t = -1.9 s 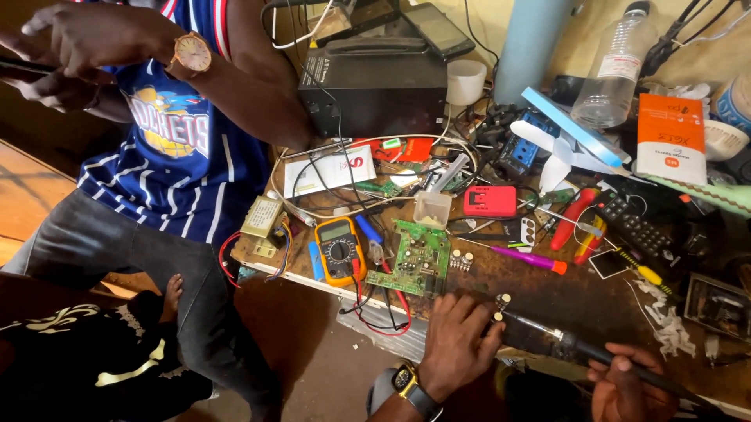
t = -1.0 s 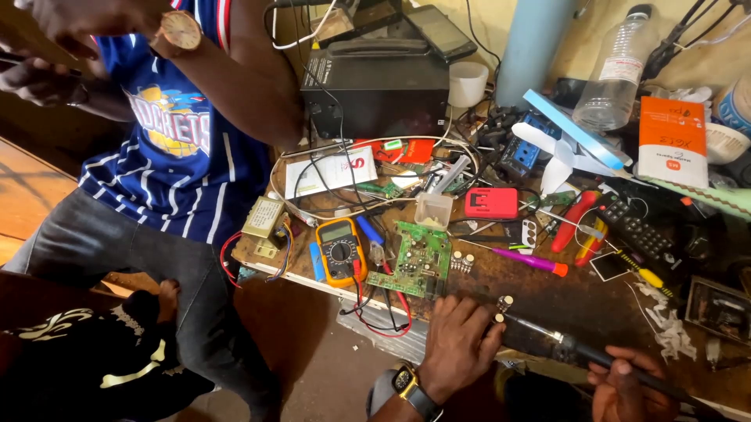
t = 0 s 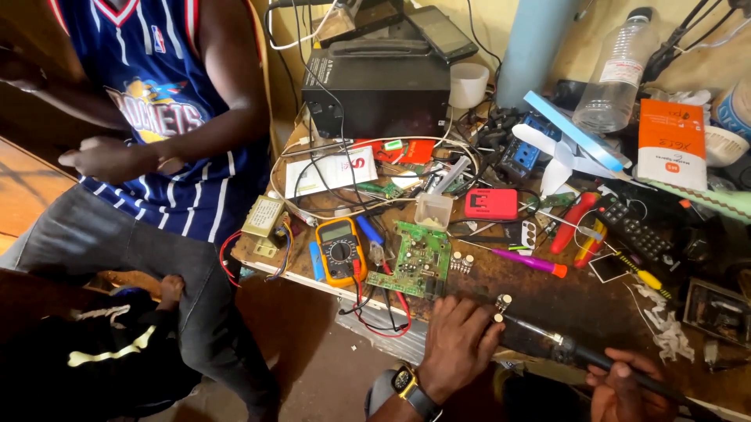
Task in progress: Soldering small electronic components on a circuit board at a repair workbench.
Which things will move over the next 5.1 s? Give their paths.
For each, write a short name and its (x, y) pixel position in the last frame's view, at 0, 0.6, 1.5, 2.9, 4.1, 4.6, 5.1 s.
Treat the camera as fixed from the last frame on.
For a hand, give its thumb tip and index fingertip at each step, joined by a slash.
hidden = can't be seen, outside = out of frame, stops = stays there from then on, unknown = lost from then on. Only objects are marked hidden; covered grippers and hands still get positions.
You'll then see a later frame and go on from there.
right hand: (621, 361)/(612, 354) (617, 361)/(608, 352) (618, 365)/(609, 354) (612, 368)/(606, 355) (602, 368)/(603, 356) stops

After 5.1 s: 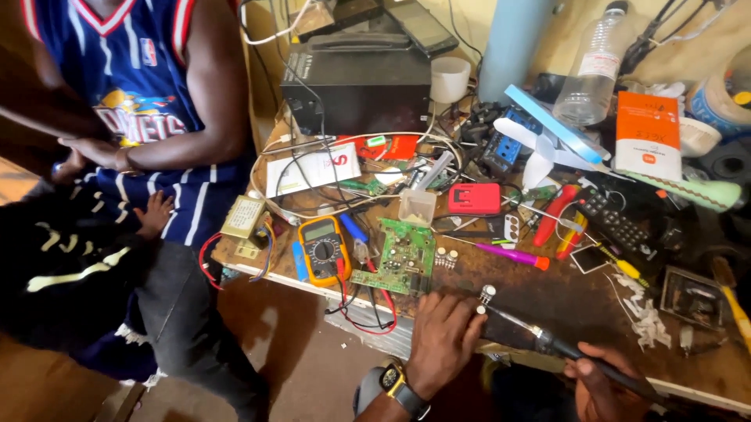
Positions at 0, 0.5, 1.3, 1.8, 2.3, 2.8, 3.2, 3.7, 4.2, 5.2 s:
right hand: (583, 358)/(583, 347) (575, 361)/(575, 348) (573, 366)/(571, 349) (569, 364)/(570, 349) (571, 365)/(573, 352) (569, 365)/(572, 353) (572, 365)/(573, 352) (571, 364)/(572, 352) (571, 364)/(573, 353) (572, 369)/(573, 360)

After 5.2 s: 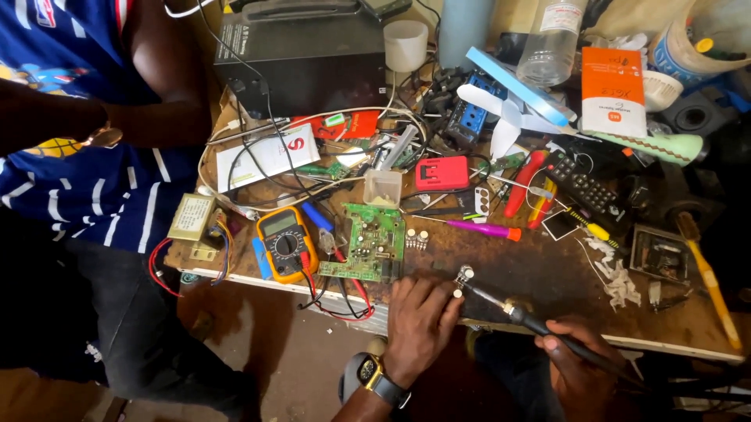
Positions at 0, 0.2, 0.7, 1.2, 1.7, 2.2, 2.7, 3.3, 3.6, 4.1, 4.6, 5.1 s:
right hand: (550, 336)/(550, 327) (549, 337)/(551, 326) (544, 338)/(546, 326) (546, 337)/(544, 327) (548, 340)/(549, 331) (548, 341)/(549, 333) (550, 341)/(550, 335) (557, 345)/(559, 334) (555, 345)/(556, 333) (560, 348)/(560, 335) (560, 347)/(558, 334) (554, 344)/(555, 331)

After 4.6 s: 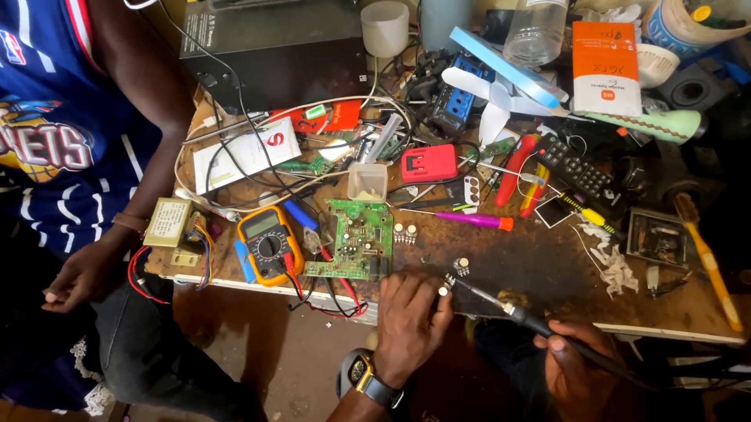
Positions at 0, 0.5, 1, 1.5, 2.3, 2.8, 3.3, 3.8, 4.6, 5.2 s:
black-handled soldering iron: (532, 322) (531, 319) (543, 324) (583, 330) (545, 350) (541, 350) (542, 353) (539, 352) (579, 324) (549, 359)
small metal potentiometer: (446, 287) (446, 287) (444, 284) (452, 291) (446, 296) (445, 297) (447, 298) stops
left hand: (448, 293)/(442, 288) (447, 292)/(443, 287) (441, 292)/(437, 285) (447, 297)/(444, 282) (436, 292)/(450, 280) (437, 292)/(452, 277) stops
right hand: (556, 340)/(554, 327) (551, 337)/(552, 324) (574, 342)/(568, 327) (609, 356)/(604, 341) (575, 377)/(571, 352) (570, 377)/(566, 356) (572, 378)/(568, 359) (567, 379)/(566, 358) (597, 353)/(596, 335) (574, 391)/(571, 366)

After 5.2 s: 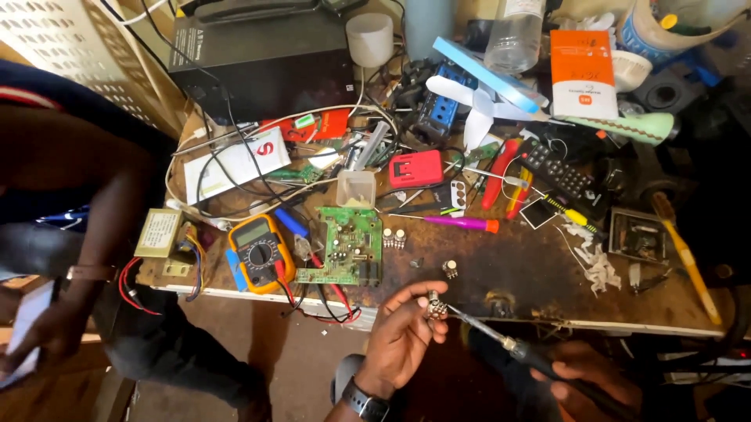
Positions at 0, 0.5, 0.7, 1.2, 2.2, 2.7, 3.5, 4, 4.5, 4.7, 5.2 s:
black-handled soldering iron: (533, 359) (528, 357) (536, 348) (563, 327) (546, 352) (551, 348) (546, 351) (552, 351) (589, 321) (563, 316) (555, 339)
small metal potentiometer: (435, 306) (436, 305) (436, 305) (437, 309) (440, 310) (440, 310) (442, 309) (443, 309) (443, 309) (445, 307) (451, 309)
left hand: (427, 299)/(443, 284) (427, 299)/(442, 284) (427, 299)/(442, 287) (426, 301)/(440, 285) (431, 302)/(443, 287) (430, 301)/(444, 288) (431, 301)/(443, 287) (434, 302)/(444, 288) (434, 302)/(443, 289) (435, 303)/(442, 289) (443, 304)/(446, 292)
right hand: (557, 390)/(554, 365) (551, 388)/(547, 364) (552, 382)/(556, 363) (581, 357)/(577, 340) (594, 363)/(572, 350) (596, 374)/(582, 352) (594, 361)/(572, 348) (601, 360)/(578, 348) (617, 364)/(617, 363) (598, 338)/(594, 321) (596, 360)/(586, 343)

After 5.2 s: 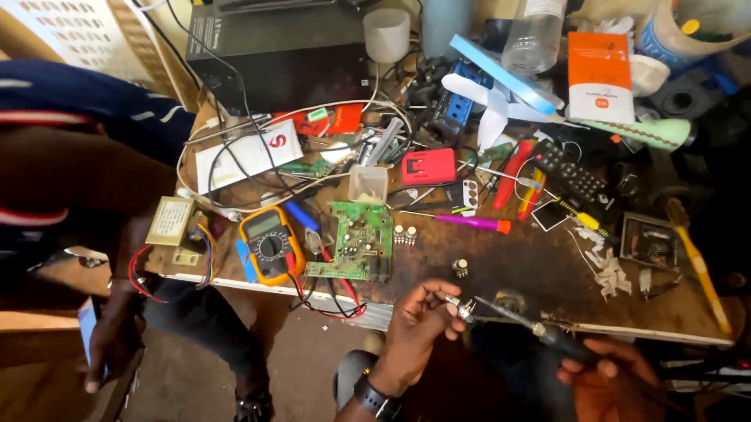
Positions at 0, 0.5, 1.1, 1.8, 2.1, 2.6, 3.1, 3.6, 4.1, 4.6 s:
black-handled soldering iron: (563, 342) (559, 349) (564, 348) (563, 353) (555, 352) (543, 353) (537, 353) (595, 354) (561, 352) (553, 346)
left hand: (454, 304)/(457, 291) (454, 304)/(459, 290) (459, 310)/(458, 299) (460, 316)/(469, 308) (455, 313)/(464, 301) (457, 312)/(455, 305) (456, 314)/(456, 308) (455, 311)/(457, 306) (457, 317)/(461, 309) (456, 317)/(460, 312)
right hand: (605, 364)/(594, 347) (601, 368)/(587, 349) (605, 367)/(593, 350) (602, 384)/(596, 359) (591, 383)/(588, 357) (571, 385)/(569, 362) (558, 386)/(556, 357) (628, 375)/(640, 380) (597, 382)/(590, 360) (591, 368)/(583, 351)

